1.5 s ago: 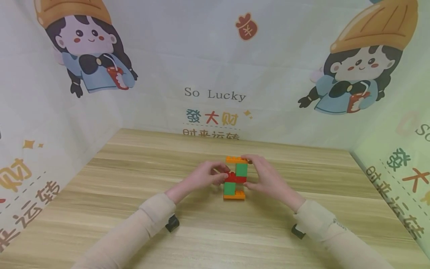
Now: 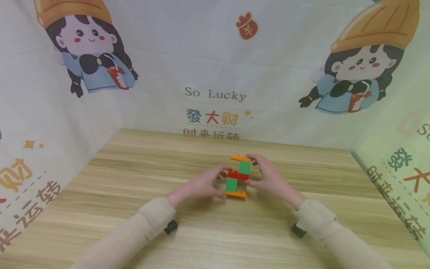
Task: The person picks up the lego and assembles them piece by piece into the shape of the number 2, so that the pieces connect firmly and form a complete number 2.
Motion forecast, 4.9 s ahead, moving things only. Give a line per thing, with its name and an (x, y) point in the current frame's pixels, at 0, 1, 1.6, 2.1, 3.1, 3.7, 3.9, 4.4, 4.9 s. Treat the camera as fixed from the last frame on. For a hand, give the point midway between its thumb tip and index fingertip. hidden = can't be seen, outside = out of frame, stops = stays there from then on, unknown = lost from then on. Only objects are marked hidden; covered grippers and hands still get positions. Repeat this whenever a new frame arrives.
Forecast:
orange, green and red lego number 2: (238, 176) (239, 179) (239, 180) (240, 181) (240, 183) (240, 185) (240, 185) stops
left hand: (224, 179) (223, 182) (223, 185) (225, 185) (226, 186) (225, 188) stops
right hand: (239, 166) (238, 169) (238, 171) (240, 171) (240, 173) (240, 175) (240, 176) stops

